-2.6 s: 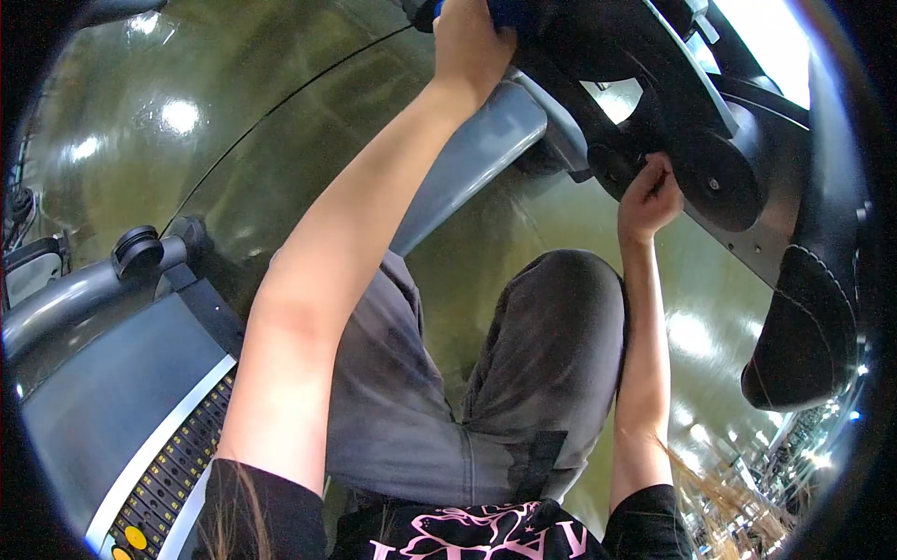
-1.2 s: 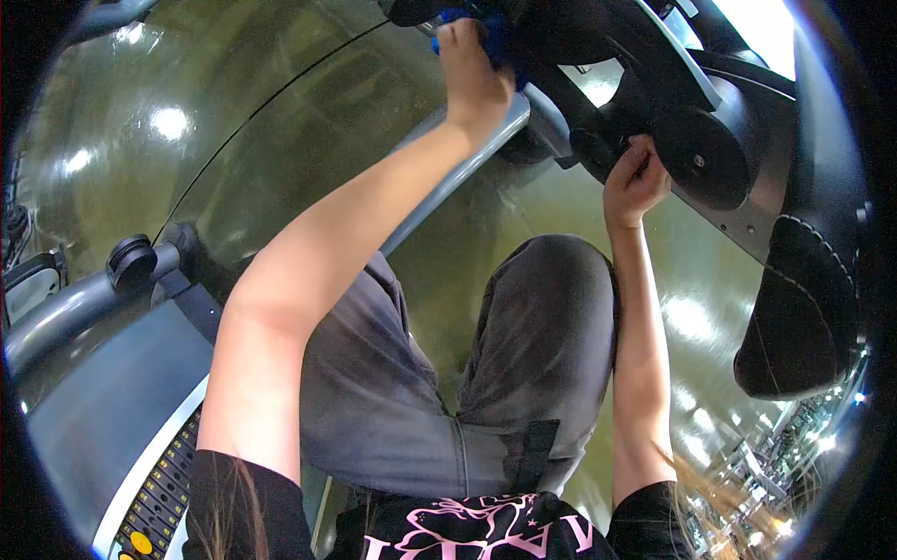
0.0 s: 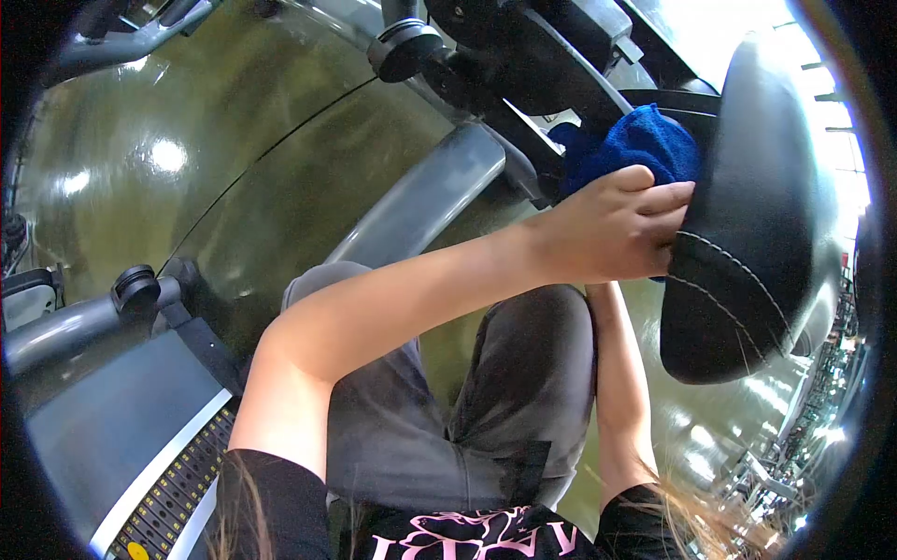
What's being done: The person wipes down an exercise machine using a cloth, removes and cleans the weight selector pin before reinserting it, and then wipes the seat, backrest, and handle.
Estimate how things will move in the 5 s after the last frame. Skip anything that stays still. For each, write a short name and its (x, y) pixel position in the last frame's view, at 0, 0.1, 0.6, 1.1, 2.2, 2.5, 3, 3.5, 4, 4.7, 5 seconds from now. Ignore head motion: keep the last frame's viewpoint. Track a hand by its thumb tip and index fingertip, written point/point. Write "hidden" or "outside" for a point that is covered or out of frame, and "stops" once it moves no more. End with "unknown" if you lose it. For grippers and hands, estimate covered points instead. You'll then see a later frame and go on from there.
blue microfiber cloth: (631, 151) (628, 145) (580, 89) (563, 64) (823, 353) (828, 366) (833, 371) (824, 362) (821, 359) hidden (791, 417)
left hand: (660, 264)/(672, 256) (658, 259)/(676, 243) (549, 114)/(611, 75) (542, 66)/(581, 29) unknown
right hand: (585, 169)/(590, 151) (585, 170)/(590, 152) (591, 188)/(597, 172) (601, 229)/(605, 211) (853, 232)/(852, 222) unknown

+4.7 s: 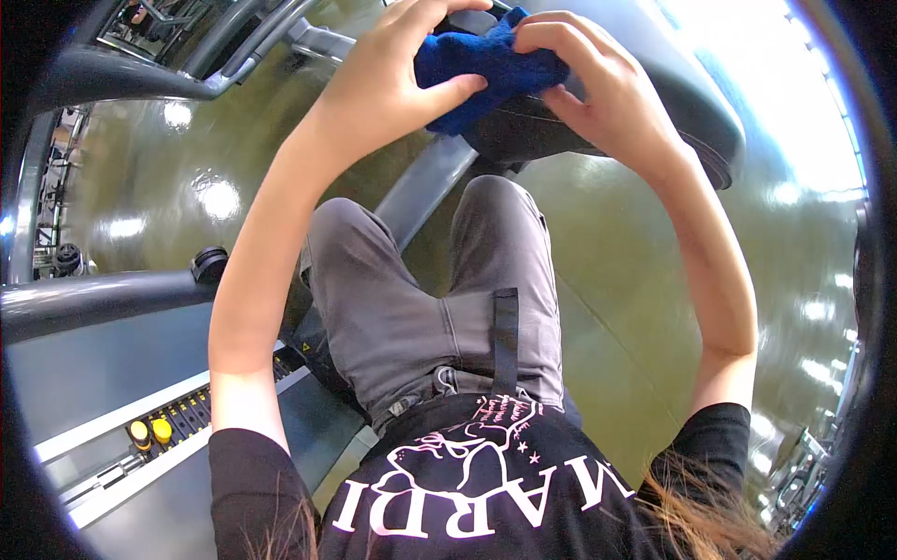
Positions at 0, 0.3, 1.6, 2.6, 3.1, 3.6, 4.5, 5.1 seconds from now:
blue microfiber cloth: (488, 66) (486, 95) (656, 123) (533, 93) (493, 81) (467, 100) (531, 41) (482, 99)
left hand: (479, 72)/(492, 4) (470, 111)/(479, 62) (666, 187)/(676, 174) (550, 169)/(562, 148) (491, 138)/(497, 77) (447, 112)/(448, 64) (497, 16)/(500, 24) (464, 77)/(464, 71)
right hand: (548, 91)/(521, 50) (523, 138)/(507, 94) (676, 187)/(680, 183) (576, 167)/(567, 153) (511, 156)/(504, 89) (469, 105)/(463, 74) (501, 13)/(500, 6) (471, 70)/(473, 57)

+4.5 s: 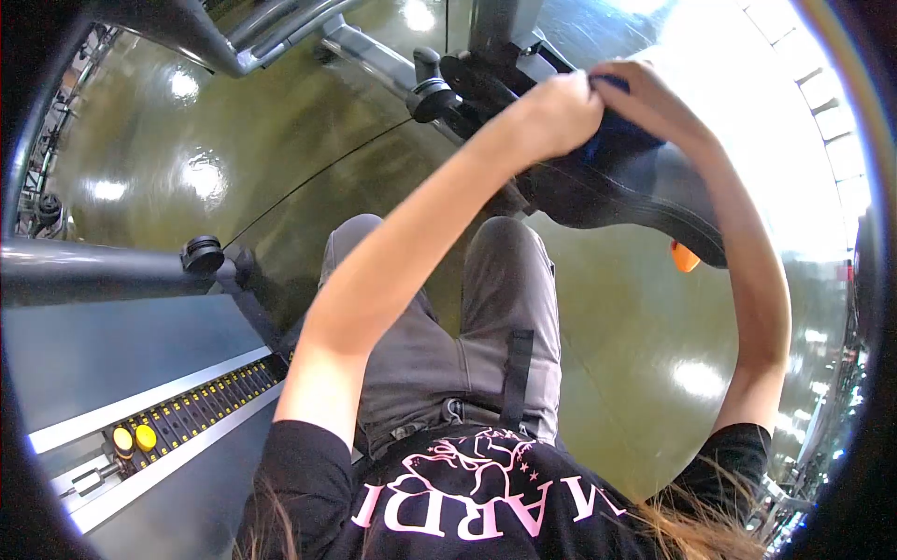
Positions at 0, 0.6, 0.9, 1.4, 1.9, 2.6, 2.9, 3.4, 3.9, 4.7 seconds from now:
blue microfiber cloth: (611, 119) (571, 170) (631, 89) (685, 73) (635, 63) (555, 32) (530, 37) (528, 41) (537, 33) (577, 85)
left hand: (594, 90)/(584, 92) (567, 148)/(559, 137) (622, 95)/(606, 93) (666, 55)/(664, 60) (633, 37)/(621, 38) (558, 20)/(544, 20) (531, 22)/(522, 22) (531, 20)/(525, 23) (532, 31)/(529, 23) (603, 106)/(578, 76)
right hand: (593, 85)/(588, 74) (570, 141)/(571, 127) (621, 82)/(614, 62) (664, 53)/(657, 45) (645, 27)/(640, 24) (554, 12)/(554, 15) (539, 13)/(540, 15) (543, 12)/(542, 15) (543, 19)/(539, 15) (609, 111)/(589, 87)

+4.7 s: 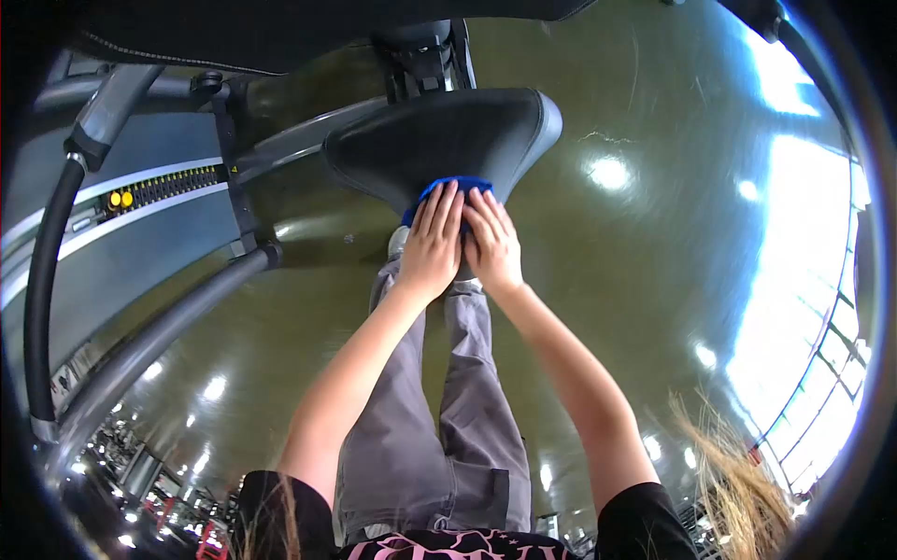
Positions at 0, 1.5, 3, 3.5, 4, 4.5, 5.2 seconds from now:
blue microfiber cloth: (455, 196) (370, 134) (460, 235) (459, 224) (493, 180) (506, 168) (520, 155)
left hand: (456, 233)/(457, 192) (378, 168)/(370, 134) (429, 269)/(453, 237) (460, 255)/(473, 226) (516, 189)/(533, 162) (571, 110)/(560, 107) (533, 212)/(529, 208)
right hand: (470, 237)/(466, 206) (390, 162)/(380, 140) (542, 252)/(539, 226) (472, 247)/(481, 215) (520, 185)/(539, 165) (580, 101)/(574, 102) (527, 207)/(530, 199)

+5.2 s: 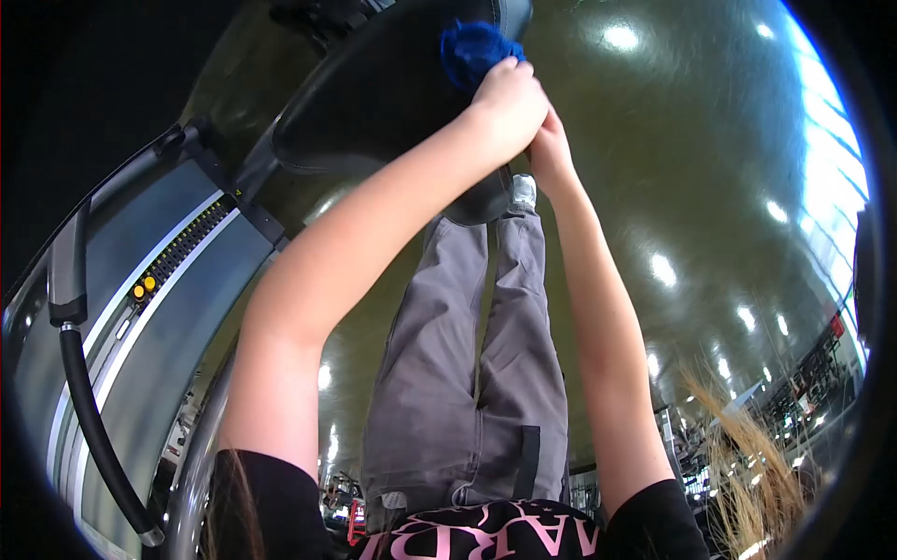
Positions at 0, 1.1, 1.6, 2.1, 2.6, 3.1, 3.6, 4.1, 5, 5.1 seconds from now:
blue microfiber cloth: (476, 53) (366, 106) (339, 90) (387, 145) (412, 234) hidden hidden hidden hidden hidden
left hand: (523, 115)/(517, 111) (357, 151)/(357, 119) (342, 134)/(340, 101) (397, 194)/(388, 156) (376, 210)/(350, 139) unknown
right hand: (515, 111)/(515, 100) (388, 131)/(367, 115) (358, 110)/(343, 100) (415, 167)/(396, 157) (420, 195)/(379, 107) unknown

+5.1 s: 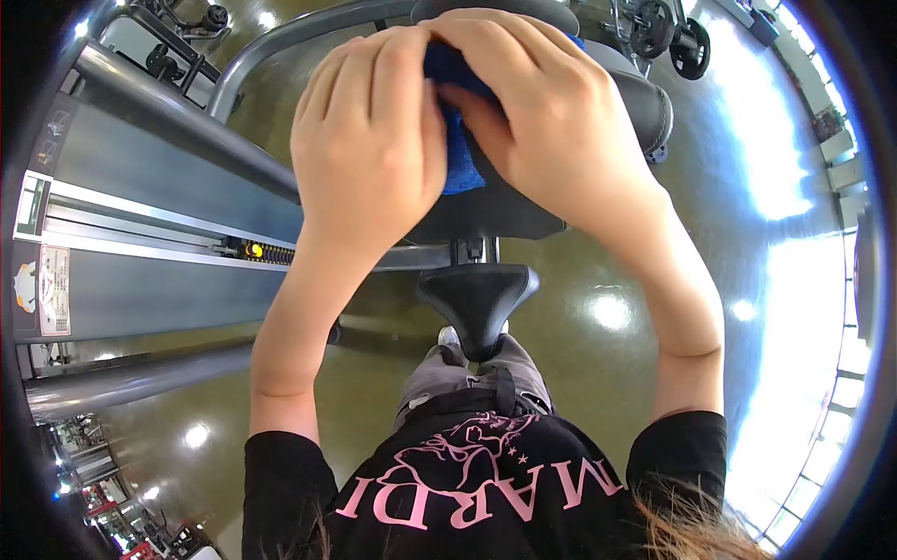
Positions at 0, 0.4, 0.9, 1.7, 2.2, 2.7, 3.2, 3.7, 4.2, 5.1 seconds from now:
blue microfiber cloth: (460, 105) (654, 101) (672, 126) (674, 141) (624, 158) (602, 165) (560, 200) (567, 215) (573, 195) (520, 170)
left hand: (422, 85)/(422, 34) (623, 101)/(612, 54) (655, 97)/(654, 30) (647, 152)/(677, 147) (585, 177)/(640, 178) (571, 203)/(597, 199) (537, 234)/(550, 225) (545, 219)/(569, 205) (571, 145)/(604, 130) (502, 216)/(518, 204)
right hand: (460, 92)/(466, 46) (643, 105)/(628, 50) (670, 70)/(669, 33) (660, 169)/(686, 136) (630, 176)/(651, 162) (604, 205)/(608, 188) (562, 227)/(562, 215) (582, 208)/(588, 200) (595, 172)/(615, 139) (542, 207)/(540, 194)

